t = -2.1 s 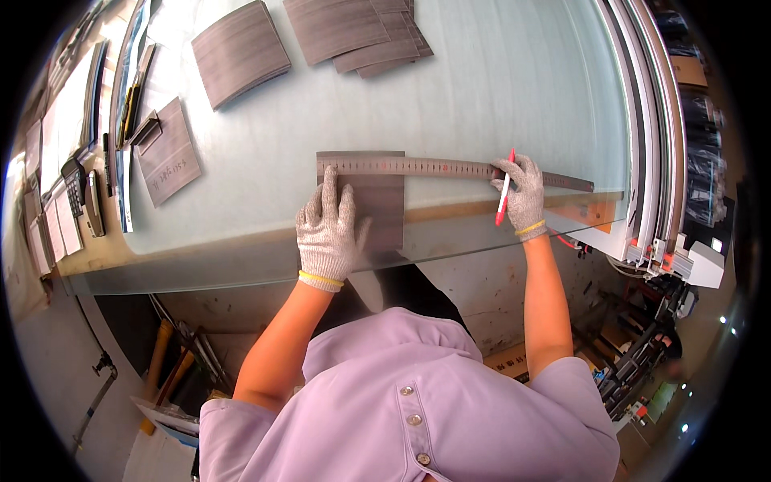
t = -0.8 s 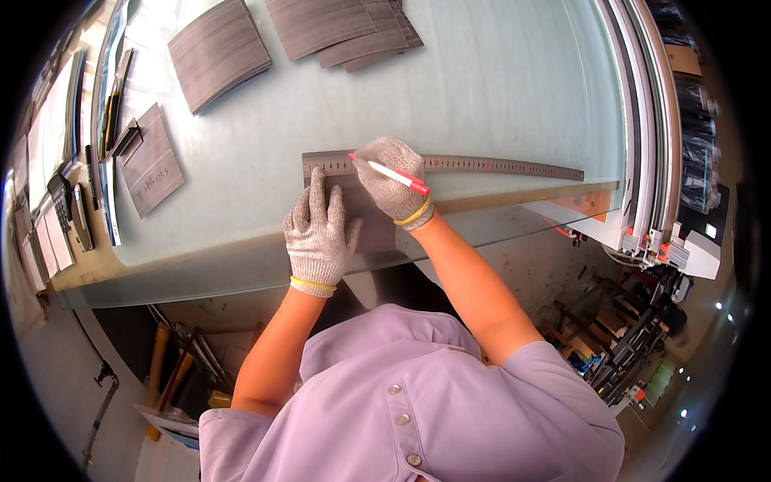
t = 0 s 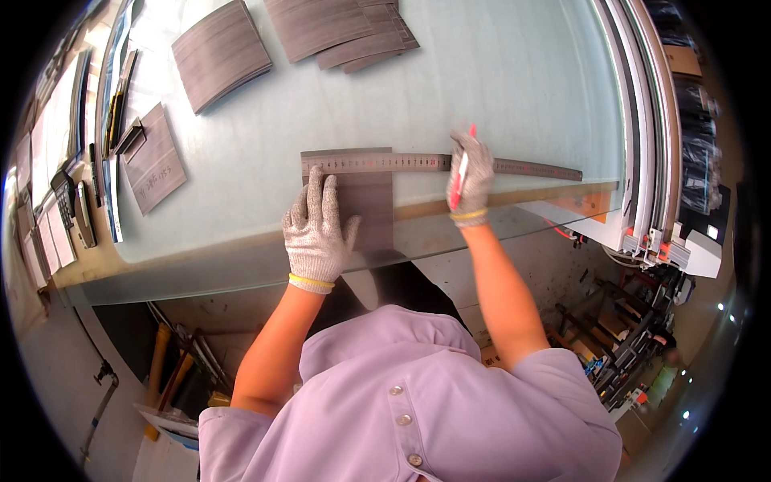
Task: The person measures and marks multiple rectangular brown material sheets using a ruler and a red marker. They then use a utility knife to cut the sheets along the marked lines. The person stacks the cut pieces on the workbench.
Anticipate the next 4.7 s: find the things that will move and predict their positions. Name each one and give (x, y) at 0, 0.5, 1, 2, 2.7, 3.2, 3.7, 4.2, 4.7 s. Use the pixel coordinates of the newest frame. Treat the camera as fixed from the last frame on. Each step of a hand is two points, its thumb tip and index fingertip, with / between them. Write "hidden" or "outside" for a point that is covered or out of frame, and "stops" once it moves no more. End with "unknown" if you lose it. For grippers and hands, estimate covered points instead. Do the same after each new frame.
long steel ruler: (446, 163) (430, 202) (450, 178) (446, 172) (443, 171) (443, 171) (443, 170) (448, 185) (513, 155)
red and white marker: (464, 166) (475, 248) (503, 196) (501, 181) (402, 221) (382, 212) (386, 213) (490, 215) (525, 222)
brown wood-grain sheet: (348, 200) (338, 148) (336, 141) (336, 140) (336, 140) (336, 140) (336, 140) (337, 139) (336, 217)
left hand: (352, 219)/(331, 180) (342, 167)/(315, 126) (347, 227)/(328, 191) stops
right hand: (448, 152)/(452, 142) (469, 243)/(473, 220) (495, 196)/(495, 176) (495, 181)/(493, 162) (378, 204)/(378, 193) (353, 201)/(358, 197) (354, 201)/(359, 198) (463, 215)/(484, 185) (518, 207)/(524, 191)

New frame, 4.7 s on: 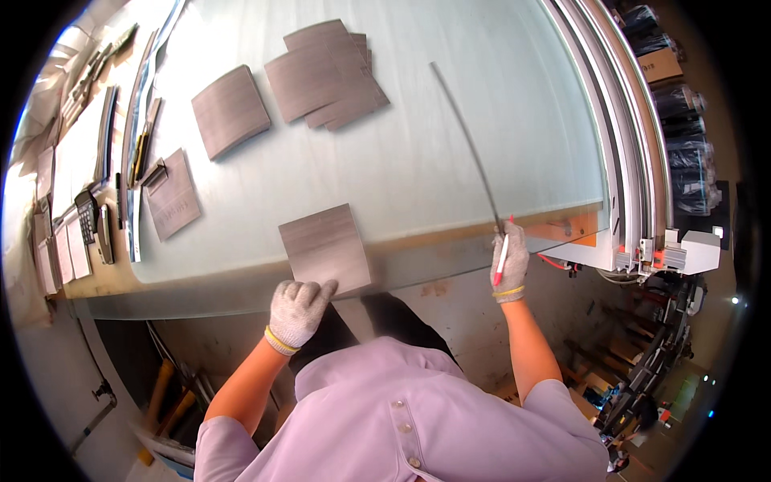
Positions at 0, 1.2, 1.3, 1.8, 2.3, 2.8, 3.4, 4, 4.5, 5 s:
long steel ruler: (487, 190) (437, 179) (433, 181) (432, 212) (429, 212) (423, 212) (423, 212) (423, 212) (425, 219) (410, 226)
red and white marker: (504, 252) (475, 225) (478, 225) (476, 225) (476, 224) (473, 220) (376, 223) (375, 222) (451, 226) (453, 258)
brown wood-grain sheet: (325, 252) (302, 94) stops
brown wood-grain sheet: (230, 111) (324, 226) (334, 235) (344, 249) (343, 247) (343, 247) (343, 247) (343, 247) (343, 247) (329, 188)
left hand: (321, 295)/(327, 276) (317, 275)/(315, 251) (336, 285)/(330, 253) (349, 262)/(327, 228) (350, 262)/(326, 225) (350, 262)/(325, 226) (349, 263)/(325, 228) (348, 263)/(324, 228) (346, 260)/(324, 222) (328, 201)/(304, 168)
right hand: (496, 238)/(499, 223) (460, 220)/(462, 197) (462, 219)/(464, 198) (466, 225)/(465, 204) (465, 224)/(465, 203) (447, 211)/(452, 199) (350, 212)/(356, 210) (349, 214)/(356, 211) (434, 220)/(441, 206) (444, 259)/(445, 233)

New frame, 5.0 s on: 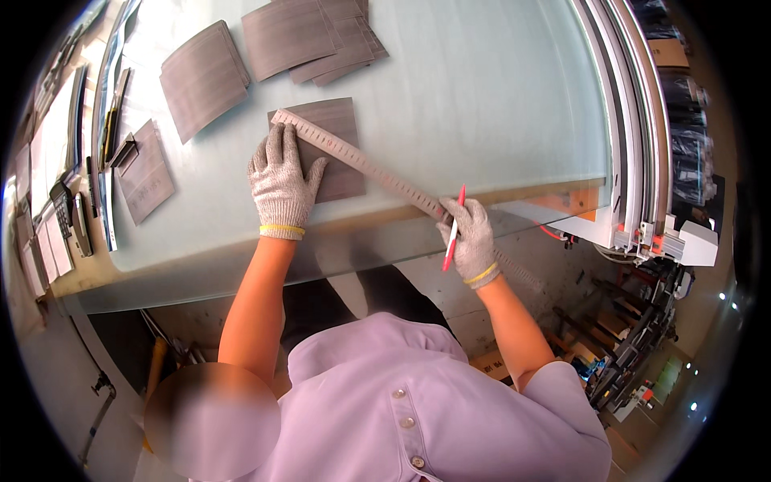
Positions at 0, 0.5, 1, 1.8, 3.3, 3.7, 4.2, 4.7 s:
long steel ruler: (410, 194) (429, 188) (425, 180) (419, 180) (430, 201) (467, 170) (503, 140) (458, 149)
red and white marker: (454, 229) (481, 197) (481, 186) (365, 220) (475, 230) (503, 229) (507, 201) (484, 202)
brown wood-grain sheet: (318, 152) (319, 151) (319, 152) (319, 152) (319, 155) (316, 233) (290, 43) (290, 43)
brown wood-grain sheet: (202, 86) (202, 86) (202, 86) (202, 86) (202, 86) (202, 86) (204, 86) (242, 130)
left hand: (317, 165)/(289, 129) (331, 240)/(314, 202) (332, 241)/(314, 202) (331, 238)/(312, 205) (327, 241)/(313, 206) (303, 276)/(311, 258) (264, 130)/(240, 89) (233, 177)/(231, 156)
right hand: (444, 229)/(447, 202) (469, 201)/(467, 181) (470, 189)/(468, 170) (336, 213)/(341, 205) (449, 232)/(468, 202) (497, 214)/(498, 199) (491, 193)/(509, 173) (469, 195)/(480, 170)

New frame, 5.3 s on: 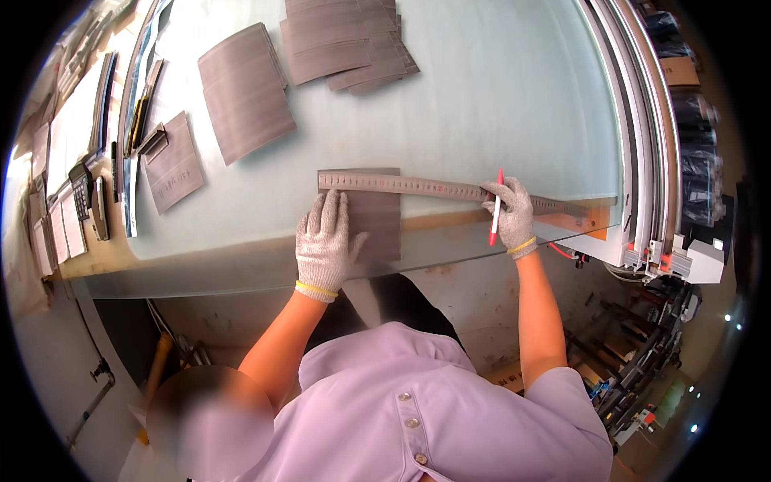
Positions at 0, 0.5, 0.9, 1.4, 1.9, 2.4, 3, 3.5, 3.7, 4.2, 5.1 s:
long steel ruler: (460, 192) (454, 188) (453, 188) (449, 188) (449, 188) (450, 189) (441, 233) (459, 207) (451, 200) stops
red and white marker: (496, 207) (497, 201) (497, 201) (406, 200) (396, 197) (406, 193) (475, 267) (496, 220) (493, 210) (492, 209) (392, 232)
brown wood-grain sheet: (359, 216) (361, 224) (361, 224) (361, 224) (361, 224) (361, 224) (361, 195) (352, 161) stops
left hand: (360, 232)/(340, 194) (361, 242)/(343, 202) (363, 243)/(345, 203) (360, 242)/(339, 200) (360, 242)/(338, 202) (360, 242)/(338, 201) (357, 209)/(336, 167) (355, 249)/(346, 210) stops
right hand: (485, 207)/(486, 186) (487, 201)/(487, 180) (487, 203)/(487, 183) (385, 184)/(386, 175) (368, 184)/(375, 182) (380, 181)/(385, 175) (468, 262)/(471, 240) (483, 223)/(486, 202) (480, 214)/(482, 193) (480, 213)/(482, 193) (364, 220)/(369, 214)

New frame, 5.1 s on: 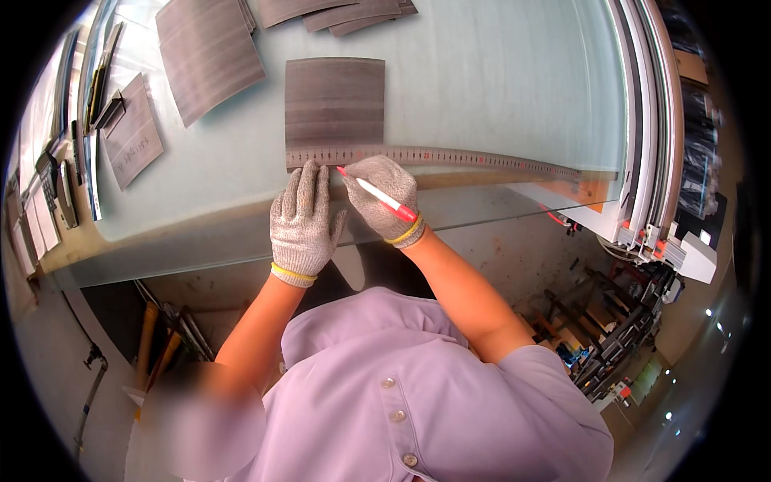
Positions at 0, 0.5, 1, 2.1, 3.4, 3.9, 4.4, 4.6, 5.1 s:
long steel ruler: (441, 155) (442, 155) (442, 155) (542, 127) (469, 119) (451, 150) (440, 136) (439, 136) (433, 134)
red and white marker: (377, 194) (378, 192) (404, 195) (533, 174) (504, 180) (500, 173) (495, 156) (495, 155) (411, 165)
brown wood-grain sheet: (335, 111) (335, 111) (335, 111) outside outside stops
brown wood-grain sheet: (212, 64) (212, 64) (212, 64) (212, 64) (301, 161) (328, 175) stops
left hand: (337, 210)/(321, 170) (338, 210)/(321, 170) (335, 209)/(322, 167) (305, 54)/(318, 12) (309, 208)/(306, 184) (333, 199)/(320, 157) stops
right hand: (345, 180)/(350, 173) (346, 178)/(351, 174) (379, 175)/(379, 169) (522, 162)/(541, 146) (488, 167)/(498, 146) (486, 167)/(490, 145) (482, 154)/(485, 131) (483, 153)/(485, 130) (384, 142)/(379, 130)

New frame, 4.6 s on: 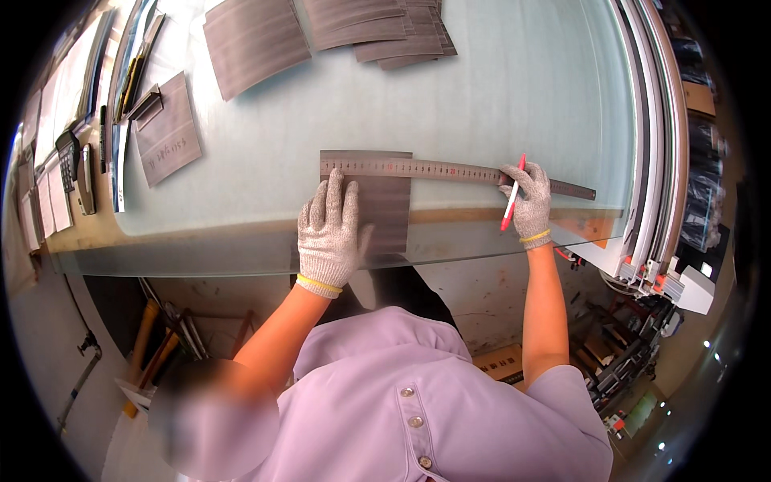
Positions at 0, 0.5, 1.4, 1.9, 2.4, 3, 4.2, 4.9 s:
long steel ruler: (465, 172) (461, 170) (461, 171) (461, 171) (443, 240) (463, 191) stops
red and white marker: (513, 193) (441, 198) (405, 182) (408, 178) (487, 274) (512, 225) (506, 215) (397, 225)
brown wood-grain sheet: (365, 201) (365, 201) (365, 201) (365, 201) (364, 200) (360, 142) stops
right hand: (502, 190)/(506, 169) (418, 175)/(415, 163) (371, 166)/(376, 159) (375, 165)/(380, 154) (472, 266)/(484, 247) (496, 220)/(503, 199) (492, 212)/(497, 192) (369, 208)/(374, 202)

